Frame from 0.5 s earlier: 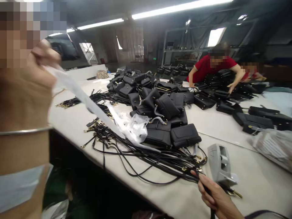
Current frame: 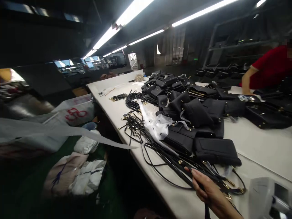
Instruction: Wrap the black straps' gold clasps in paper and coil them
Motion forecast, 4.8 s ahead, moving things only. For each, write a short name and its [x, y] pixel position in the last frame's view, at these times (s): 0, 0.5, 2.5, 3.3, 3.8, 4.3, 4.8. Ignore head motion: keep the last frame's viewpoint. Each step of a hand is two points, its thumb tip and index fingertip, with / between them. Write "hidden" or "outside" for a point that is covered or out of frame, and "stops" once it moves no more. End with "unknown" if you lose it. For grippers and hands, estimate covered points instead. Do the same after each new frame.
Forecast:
black strap with gold clasps: [201, 186] [167, 172] [124, 156] [145, 163] [140, 165] [147, 161] [154, 184]
long translucent white sleeve: hidden [117, 180] [120, 158] [132, 161] [135, 166] [135, 162] [137, 165]
right hand: [191, 170]/[186, 172] [156, 169]/[157, 170] [122, 152]/[123, 169] [145, 164]/[149, 173] [142, 164]/[143, 169] [147, 164]/[150, 169] [144, 166]/[145, 172]

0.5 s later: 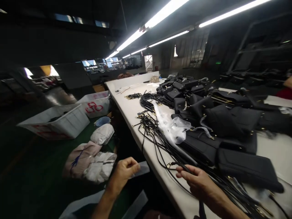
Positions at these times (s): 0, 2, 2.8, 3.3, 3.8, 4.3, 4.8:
black strap with gold clasps: [192, 175] [147, 149] [166, 161] [159, 162] [167, 160] [177, 184] [205, 191]
long translucent white sleeve: [140, 170] [139, 151] [150, 156] [154, 162] [153, 158] [156, 161] [163, 164]
left hand: [139, 164]/[133, 169] [141, 142]/[146, 158] [149, 154]/[150, 157] [156, 161]/[159, 163] [157, 158]/[160, 160] [159, 162]/[162, 164] [165, 164]/[170, 164]
right hand: [179, 169]/[178, 171] [146, 145]/[145, 162] [165, 162]/[170, 171] [162, 162]/[163, 167] [167, 162]/[170, 169] [164, 164]/[166, 170] [169, 165]/[169, 171]

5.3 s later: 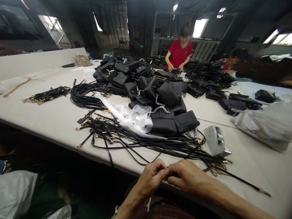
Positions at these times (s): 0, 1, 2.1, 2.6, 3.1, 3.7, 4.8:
black strap with gold clasps: [205, 168] [217, 176] hidden hidden outside outside hidden
long translucent white sleeve: [163, 190] [169, 214] hidden hidden outside outside hidden
left hand: [166, 170]/[164, 175] [163, 182]/[161, 186] unknown
right hand: [176, 179]/[176, 183] [287, 167]/outside unknown

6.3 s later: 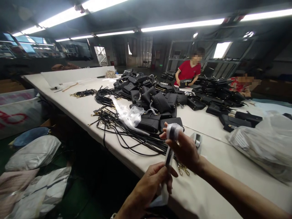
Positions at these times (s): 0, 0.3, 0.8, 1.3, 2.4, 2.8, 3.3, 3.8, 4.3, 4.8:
black strap with gold clasps: [172, 141] [168, 155] [168, 155] [173, 134] [186, 187] [195, 197] [205, 213] [179, 171] [170, 170] [168, 168]
long translucent white sleeve: [172, 141] [168, 155] [167, 154] [173, 134] [185, 186] [195, 197] [205, 213] [179, 171] [170, 169] [168, 167]
left hand: [167, 165]/[174, 175] [156, 172]/[154, 168] [154, 154]/[161, 163] [169, 160]/[176, 167] [176, 190]/[171, 187] [190, 196]/[185, 190] outside/[204, 218] [179, 183]/[179, 183] [169, 179]/[173, 177] [170, 176]/[172, 177]
right hand: [167, 141]/[164, 135] [164, 170]/[169, 166] [173, 141]/[171, 159] [170, 140]/[164, 130] [185, 178]/[187, 199] [189, 174]/[192, 202] [200, 190]/outside [184, 179]/[183, 173] [170, 178]/[173, 181] [170, 185]/[171, 181]

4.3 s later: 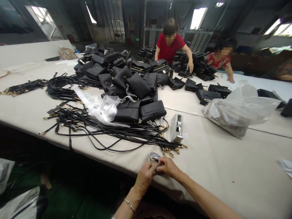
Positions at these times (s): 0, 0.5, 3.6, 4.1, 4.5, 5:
black strap with gold clasps: [154, 160] [152, 158] [153, 156] [153, 156] [154, 155] [153, 153]
long translucent white sleeve: [154, 159] [152, 157] [153, 155] [153, 155] [154, 154] [154, 151]
bunch of paper strips: hidden hidden hidden [289, 96] [196, 142] [196, 142]

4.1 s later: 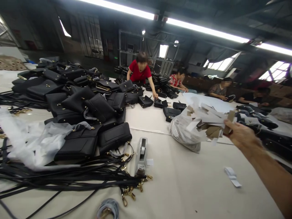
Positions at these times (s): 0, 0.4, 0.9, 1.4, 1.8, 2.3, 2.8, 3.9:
black strap with gold clasps: [108, 210] [109, 209] [105, 207] [107, 210] [105, 214] outside outside outside
long translucent white sleeve: [108, 209] [109, 208] [106, 204] [108, 206] [106, 211] outside outside outside
bunch of paper strips: [214, 122] [161, 172] stops
brown and white paper strip: hidden hidden hidden hidden [163, 171] [134, 201] outside outside
right hand: [223, 118]/[221, 121] [177, 173]/[178, 177] [161, 172]/[162, 168] unknown

